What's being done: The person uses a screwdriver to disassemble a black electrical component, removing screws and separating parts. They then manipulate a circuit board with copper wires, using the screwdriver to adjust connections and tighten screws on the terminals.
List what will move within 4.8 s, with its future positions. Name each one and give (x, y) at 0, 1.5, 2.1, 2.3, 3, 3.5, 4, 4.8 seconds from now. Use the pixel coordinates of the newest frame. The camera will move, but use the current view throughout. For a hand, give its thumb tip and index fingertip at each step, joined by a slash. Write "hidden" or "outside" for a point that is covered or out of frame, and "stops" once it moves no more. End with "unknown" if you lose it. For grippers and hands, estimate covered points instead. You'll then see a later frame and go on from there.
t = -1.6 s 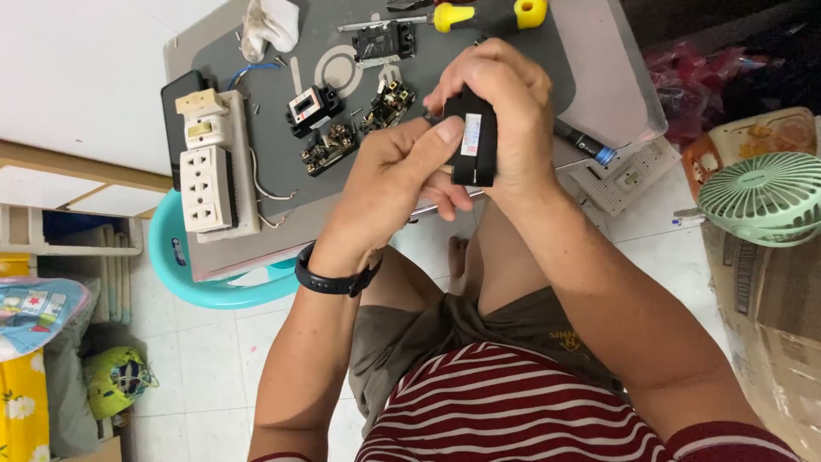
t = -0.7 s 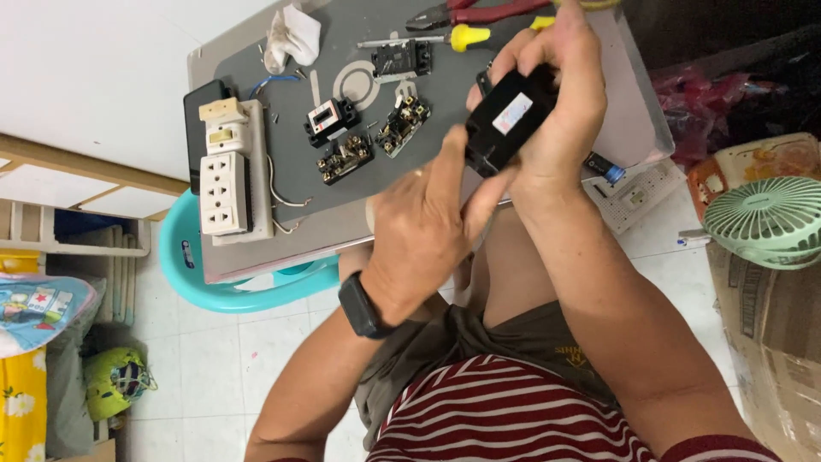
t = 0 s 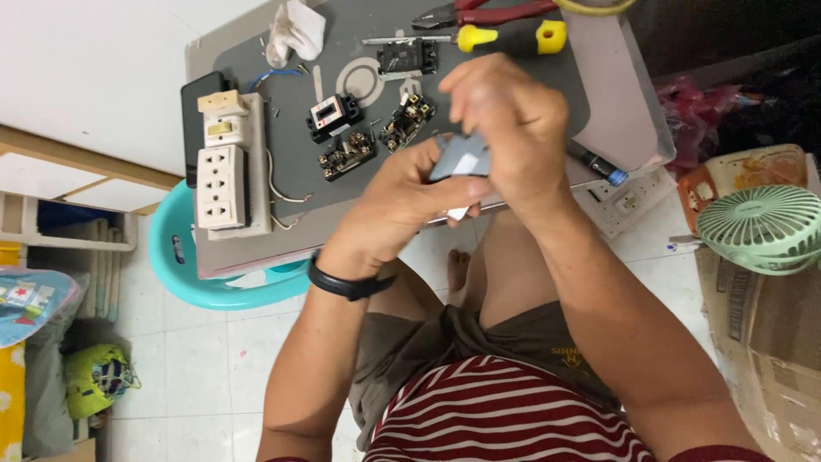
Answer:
black breaker casing with white label: (460, 160) (400, 144) (393, 150) (392, 150) (399, 144) (393, 145) (384, 149) (386, 152)
left hand: (488, 191)/(473, 183) (377, 129)/(417, 132) (373, 131)/(410, 143) (373, 129)/(410, 138) (370, 129)/(420, 129) (363, 130)/(412, 131) (363, 135)/(399, 144) (366, 137)/(403, 156)
right hand: (475, 88)/(472, 134) (444, 87)/(439, 88) (397, 121)/(395, 109) (396, 116)/(399, 110) (477, 132)/(479, 111) (494, 118)/(498, 131) (472, 112)/(489, 109) (391, 170)/(386, 170)

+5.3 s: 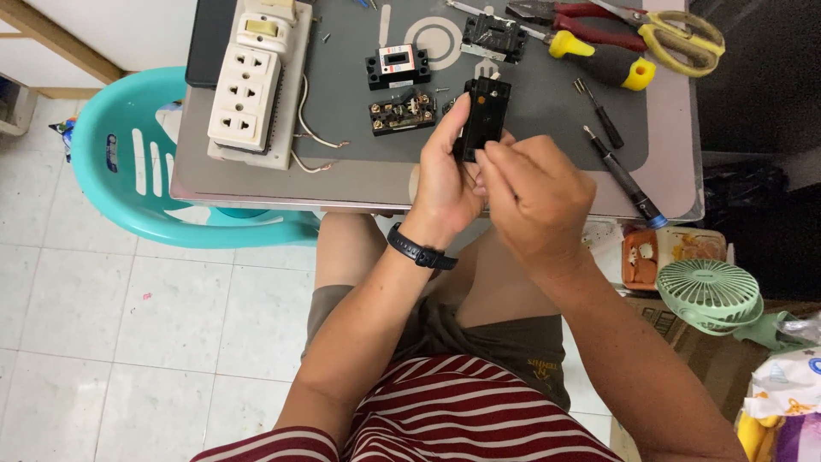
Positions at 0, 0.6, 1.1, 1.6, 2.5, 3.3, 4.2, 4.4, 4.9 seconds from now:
black breaker casing with white label: (482, 118) (482, 119) (487, 123) (489, 125) (510, 128) (529, 135) (516, 134) (512, 134) (513, 140)
precision screwdriver with blue cap: (623, 176) (615, 178) (573, 202) (561, 200) (587, 204) (603, 209) (629, 202) (635, 185) (613, 173)
left hand: (461, 98)/(503, 133) (467, 96)/(487, 133) (473, 99)/(488, 138) (475, 101)/(490, 140) (498, 104)/(512, 137) (533, 118)/(526, 141) (503, 100)/(526, 146) (500, 97)/(522, 137) (505, 105)/(527, 138)
right hand: (488, 149)/(485, 146) (629, 208)/(640, 206) (604, 222)/(608, 218) (592, 218)/(596, 212) (604, 229)/(625, 208) (616, 221)/(643, 217) (644, 214)/(639, 213) (646, 200)/(657, 190) (619, 190)/(636, 180)

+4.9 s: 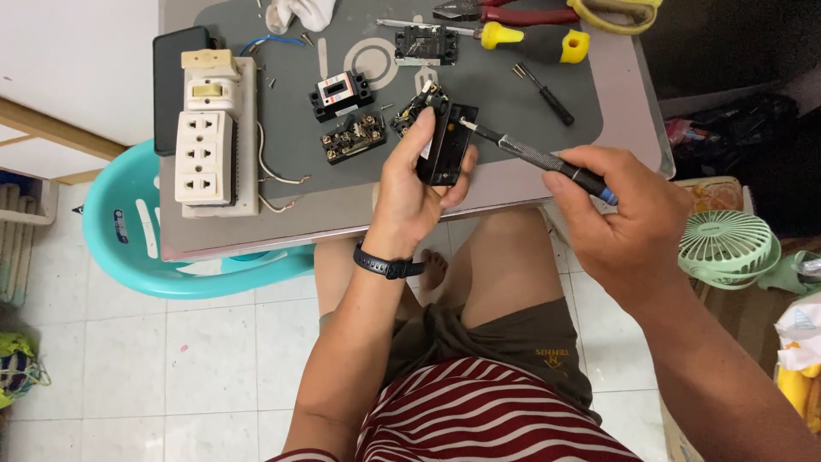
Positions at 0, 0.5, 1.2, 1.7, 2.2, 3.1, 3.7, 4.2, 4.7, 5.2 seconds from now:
precision screwdriver with blue cap: (539, 158) (561, 157) (549, 159) (555, 133) (554, 127) (564, 119) (556, 123) (572, 122) (535, 140) (534, 130)
left hand: (428, 112)/(460, 138) (460, 154)/(459, 146) (453, 152)/(456, 149) (451, 145)/(451, 149) (458, 143)/(460, 140) (469, 145)/(476, 132) (459, 140)/(463, 138) (485, 161)/(464, 150) (458, 163)/(439, 176) (454, 162)/(457, 161)
right hand: (555, 171)/(568, 158) (582, 170)/(585, 157) (569, 167)/(577, 163) (579, 147)/(588, 121) (589, 122)/(577, 123) (583, 126)/(594, 93) (576, 133)/(583, 123) (580, 136)/(605, 75) (537, 146)/(560, 138) (523, 129)/(570, 129)

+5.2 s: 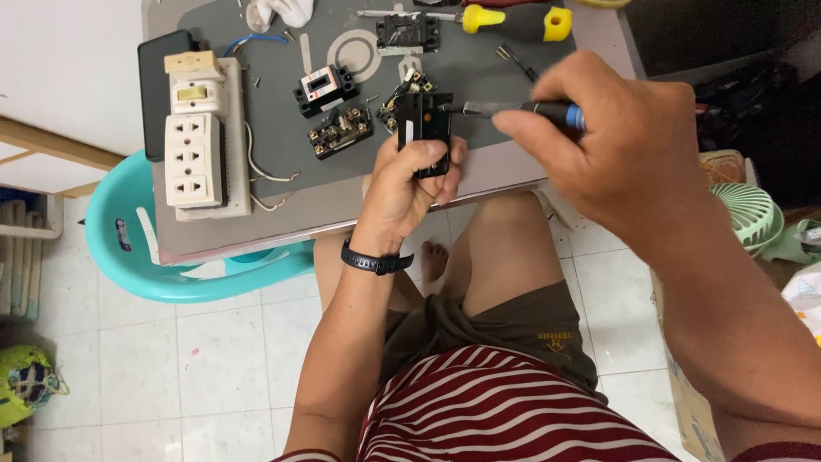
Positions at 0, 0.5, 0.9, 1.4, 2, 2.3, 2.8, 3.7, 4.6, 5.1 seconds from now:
precision screwdriver with blue cap: (516, 112) (523, 161) (492, 182) (487, 182) (477, 179) (475, 175) (468, 178) (488, 170) (503, 168) (513, 169)
left hand: (439, 150)/(443, 149) (400, 118)/(453, 105) (394, 115)/(447, 103) (395, 117)/(445, 101) (404, 113)/(412, 137) (398, 115)/(406, 132) (403, 114)/(416, 131) (403, 107)/(415, 138) (417, 107)/(421, 145) (430, 103)/(433, 122)
right hand: (505, 111)/(552, 108) (529, 147)/(547, 154) (498, 175)/(513, 184) (495, 171)/(508, 181) (493, 177)/(493, 158) (491, 156)/(490, 152) (466, 174)/(464, 163) (505, 157)/(527, 182) (535, 151)/(543, 179) (540, 152)/(542, 192)

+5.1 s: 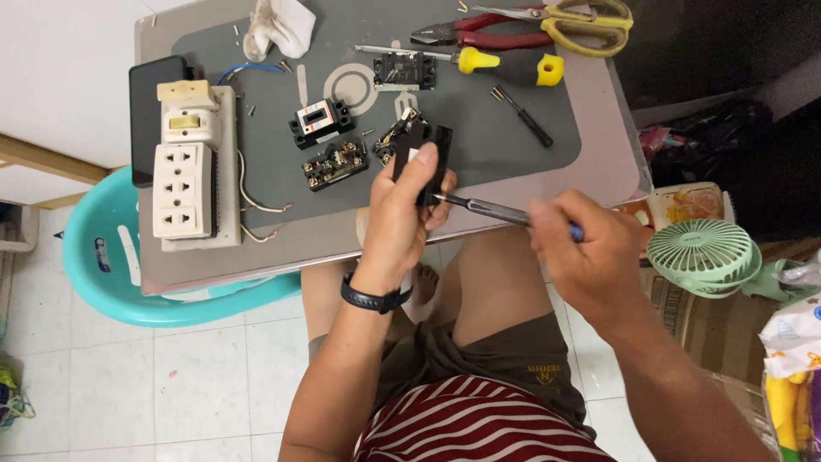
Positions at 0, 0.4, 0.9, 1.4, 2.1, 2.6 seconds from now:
black breaker casing with white label: (422, 160) (422, 152) (398, 30) (312, 43) hidden hidden
precision screwdriver with blue cap: (508, 214) (509, 197) (493, 130) (517, 156) (387, 125) (360, 123)
left hand: (428, 148)/(430, 164) (433, 134)/(432, 155) (449, 20)/outside (366, 79)/(347, 44) (347, 175)/(320, 124) (344, 176)/(323, 140)
right hand: (535, 201)/(536, 238) (517, 210)/(537, 166) (549, 123)/(532, 145) (533, 156)/(541, 153) (359, 112)/(390, 126) (326, 111)/(358, 124)

